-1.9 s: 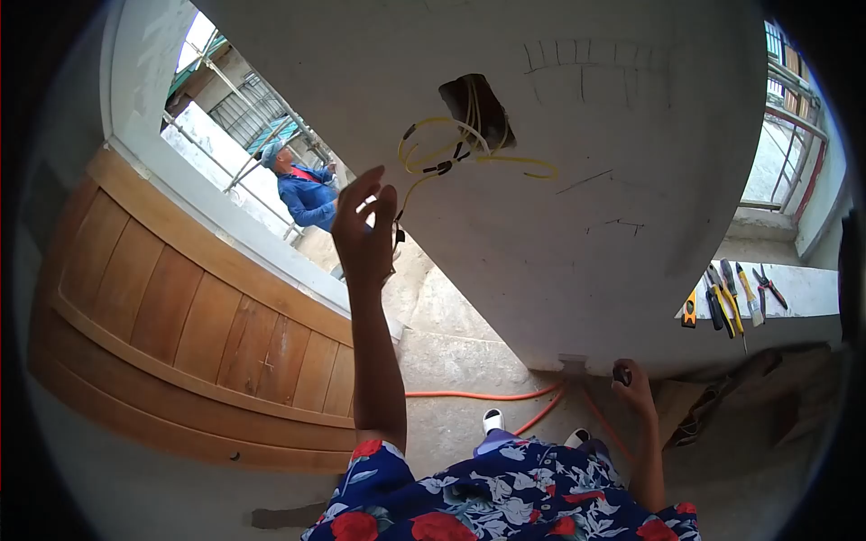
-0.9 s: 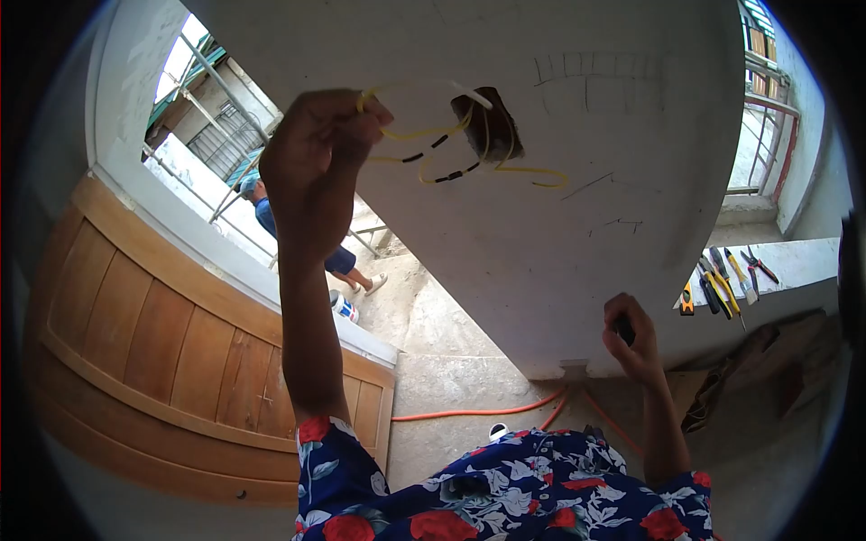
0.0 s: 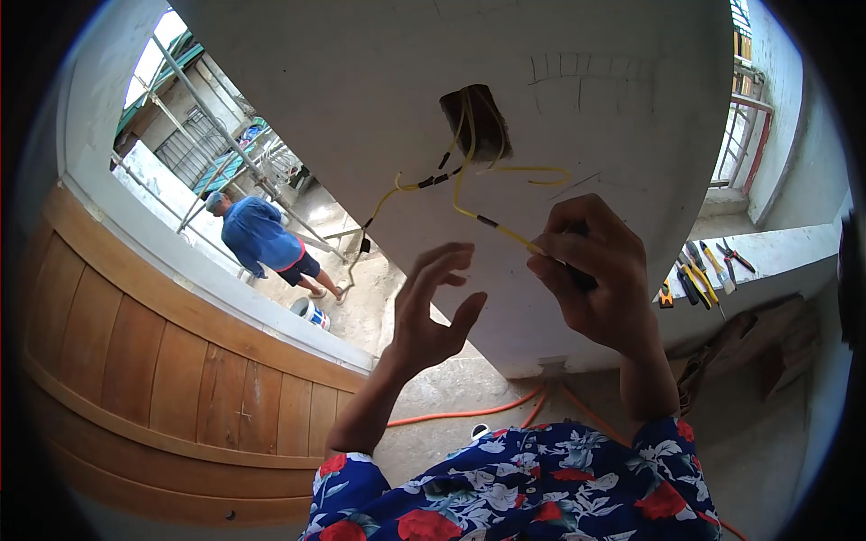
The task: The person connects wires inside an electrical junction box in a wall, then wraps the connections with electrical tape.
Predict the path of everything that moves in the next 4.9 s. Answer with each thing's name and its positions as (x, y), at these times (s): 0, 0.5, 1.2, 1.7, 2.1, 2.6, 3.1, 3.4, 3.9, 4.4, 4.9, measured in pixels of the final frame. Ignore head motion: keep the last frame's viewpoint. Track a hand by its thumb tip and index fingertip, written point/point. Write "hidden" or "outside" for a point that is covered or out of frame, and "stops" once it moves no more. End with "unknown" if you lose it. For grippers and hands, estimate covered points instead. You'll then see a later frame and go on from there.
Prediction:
black electrical tape roll: (579, 268) (563, 308) (541, 307) (532, 302) (529, 303) (517, 308) (592, 300) (621, 287) (640, 267) (559, 322) (494, 293)
yellow wire with white tip: (487, 222) (498, 261) (506, 268) (505, 260) (489, 262) (479, 263) (530, 255) (558, 242) (580, 227) (520, 261) (421, 161)
short yellow wire with taped splice: (433, 180) (433, 180) (433, 180) (433, 180) (433, 180) (433, 180) (424, 184) (452, 199) (441, 182) (406, 170) (374, 135)
long yellow wire with black tape pieces: (372, 216) (372, 216) (372, 216) (372, 216) (372, 216) (372, 216) (350, 199) (383, 233) (385, 226) stops
left hand: (482, 294)/(468, 252) (451, 273)/(468, 267) (506, 282)/(511, 265) (500, 278)/(503, 266) (479, 284)/(474, 267) (428, 212)/(410, 187) (400, 204)/(397, 199) (447, 247)/(450, 245) (393, 202)/(400, 198) (359, 168)/(360, 163) (298, 119)/(318, 106)
right hand: (528, 268)/(541, 254) (523, 304)/(534, 296) (515, 308)/(521, 300) (505, 298)/(507, 292) (500, 303)/(508, 300) (488, 308)/(498, 307) (559, 292)/(562, 293) (592, 271)/(591, 267) (610, 249)/(607, 248) (533, 301)/(538, 295) (448, 227)/(469, 186)

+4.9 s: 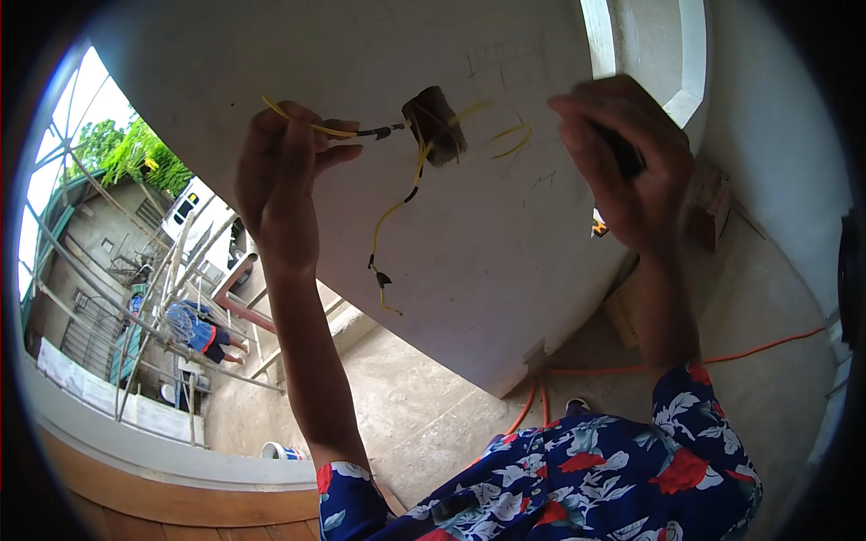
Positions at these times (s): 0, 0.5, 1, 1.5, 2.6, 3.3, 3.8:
black electrical tape roll: (622, 153) (433, 83) (454, 52) (480, 19) (420, 154) (420, 159) (422, 146)
yellow wire with white tip: (455, 120) (455, 120) (455, 120) (514, 65) (434, 225) stops
short yellow wire with taped splice: (375, 133) (364, 60) (371, 86) (352, 138) (351, 155) (368, 148) (367, 128)
left hand: (297, 118)/(313, 106) outside (414, 87)/(450, 56) (380, 139)/(375, 110) (401, 160)/(394, 144) (397, 157)/(395, 155) (395, 130)/(394, 105)
right hand: (561, 131)/(557, 99) (414, 92)/(402, 89) (404, 125)/(395, 120) outside (438, 172)/(410, 155) (427, 180)/(416, 168) (446, 143)/(410, 156)

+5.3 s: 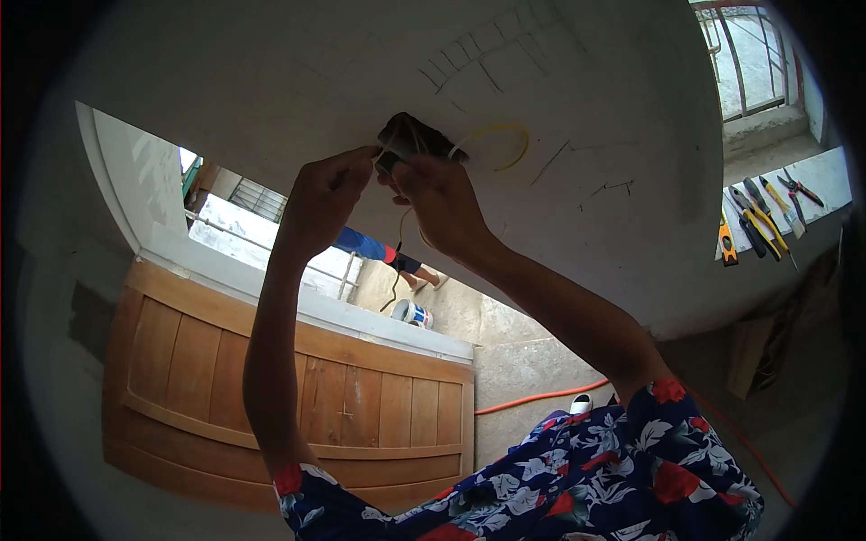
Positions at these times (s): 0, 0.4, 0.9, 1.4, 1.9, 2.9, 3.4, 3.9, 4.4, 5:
black electrical tape roll: (390, 165) (388, 168) (401, 169) (353, 163) (403, 173) (400, 176) (396, 173) hidden hidden outside
short yellow wire with taped splice: (368, 161) (366, 165) (367, 167) (372, 176) (378, 184) (376, 187) hidden hidden hidden (383, 175)
left hand: (362, 163)/(377, 151) (364, 163)/(383, 149) (361, 173)/(375, 160) (388, 162)/(389, 171) (376, 160)/(383, 187) (375, 162)/(378, 193) (397, 165)/(397, 174) (404, 169)/(407, 168) (403, 160)/(403, 160) (386, 174)/(379, 164)
right hand: (396, 170)/(386, 177) (397, 172)/(386, 183) (404, 165)/(398, 173) (341, 134)/(337, 110) (396, 188)/(415, 154) (396, 193)/(408, 178) (382, 192)/(410, 188) (397, 184)/(419, 191) (392, 218)/(414, 193) unknown

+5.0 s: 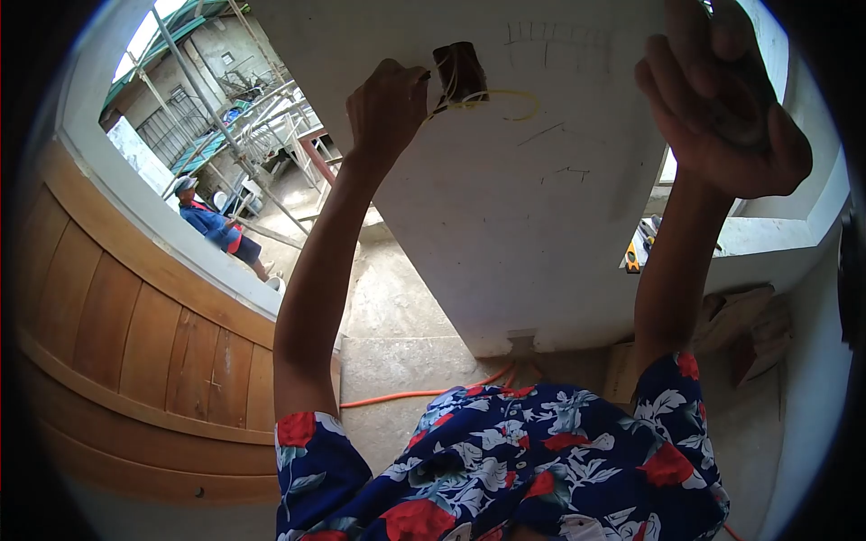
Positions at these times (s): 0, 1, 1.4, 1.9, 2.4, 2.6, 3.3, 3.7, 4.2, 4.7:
black electrical tape roll: (737, 111) (455, 80) (462, 86) (455, 92) (443, 83) (447, 80) (477, 76) (448, 38) (465, 90) (468, 74)
short yellow wire with taped splice: (422, 81) (423, 80) (416, 83) (414, 62) (427, 60) (424, 62) (432, 65) (430, 66) (427, 68) (424, 70)
left hand: (428, 80)/(422, 72) (427, 80)/(432, 83) (443, 83)/(439, 76) (430, 60)/(424, 52) (425, 59)/(424, 56) (427, 60)/(421, 66) (433, 66)/(436, 63) (452, 72)/(439, 69) (433, 61)/(443, 74) (437, 71)/(426, 77)
right hand: (803, 126)/(732, 49) (471, 65)/(459, 77) (468, 78)/(462, 92) (473, 77)/(456, 95) (464, 67)/(442, 92) (468, 65)/(443, 87) (471, 73)/(467, 81) (443, 29)/(450, 20) (458, 98)/(469, 78) (470, 74)/(488, 59)

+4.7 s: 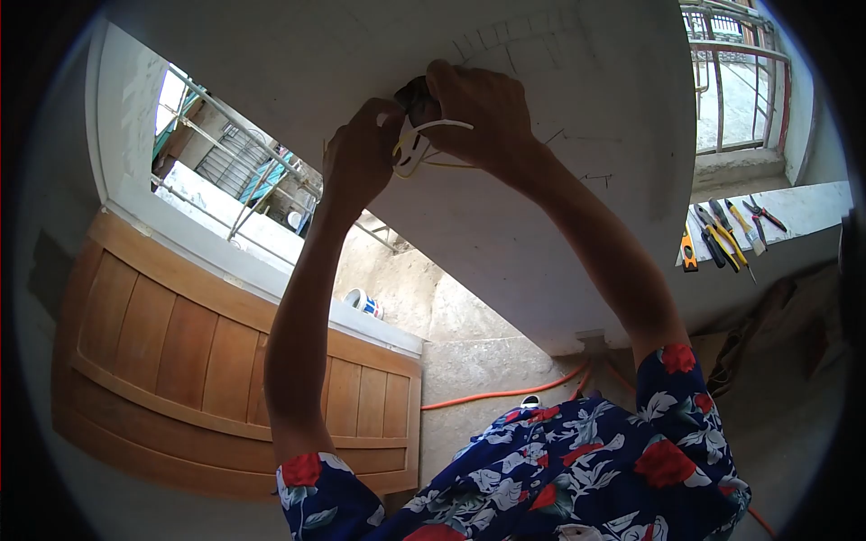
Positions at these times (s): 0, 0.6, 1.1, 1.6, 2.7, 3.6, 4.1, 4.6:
black electrical tape roll: (426, 114) (439, 120) hidden hidden (553, 219) (568, 319) (550, 312) (541, 328)
short yellow wire with taped splice: (388, 119) hidden hidden hidden (373, 126) (389, 120) (393, 108) (391, 123)
left hand: (400, 118)/(395, 123) (400, 104)/(391, 117) (398, 95)/(379, 113) (405, 111)/(394, 126) (397, 118)/(389, 121) (414, 123)/(407, 110) (420, 117)/(415, 103) (400, 119)/(414, 124)
right hand: (430, 112)/(442, 90) (426, 93)/(436, 84) (401, 133)/(419, 125) (399, 140)/(407, 116) (499, 153)/(479, 188) (563, 309)/(553, 316) (543, 301)/(534, 310) (534, 316)/(528, 326)

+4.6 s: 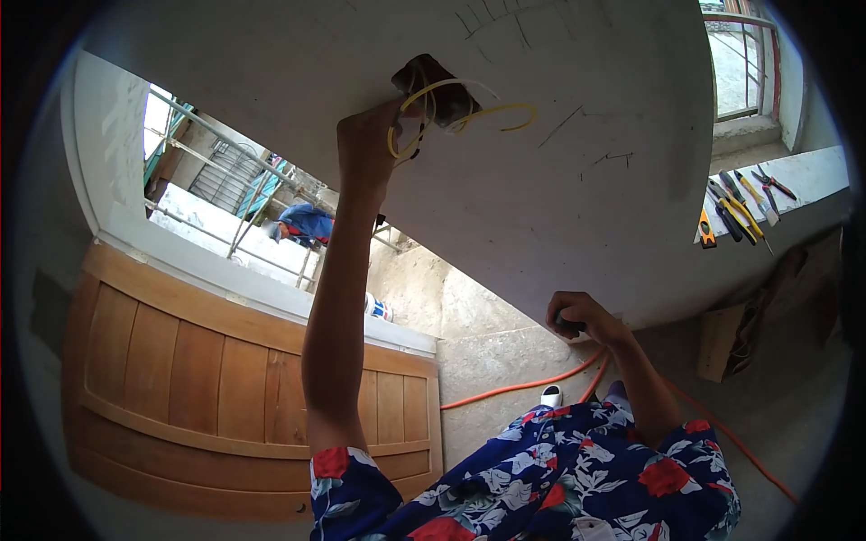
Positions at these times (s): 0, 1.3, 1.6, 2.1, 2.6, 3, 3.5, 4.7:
black electrical tape roll: (571, 323) hidden hidden hidden (415, 124) hidden hidden hidden
short yellow wire with taped splice: (390, 111) (387, 122) (395, 118) (393, 119) (380, 128) (392, 128) (406, 108) (408, 108)
left hand: (400, 106)/(416, 110) (382, 123)/(407, 120) (384, 119)/(410, 118) (374, 123)/(399, 123) (371, 138)/(392, 141) (377, 134)/(397, 134) (393, 118)/(410, 117) (395, 119)/(415, 113)
right hand: (564, 311)/(556, 322) (423, 115)/(401, 101) (424, 111)/(406, 101) (418, 113)/(401, 114) (409, 126)/(371, 121) (414, 122)/(392, 122) (433, 98)/(404, 100) (431, 95)/(412, 96)

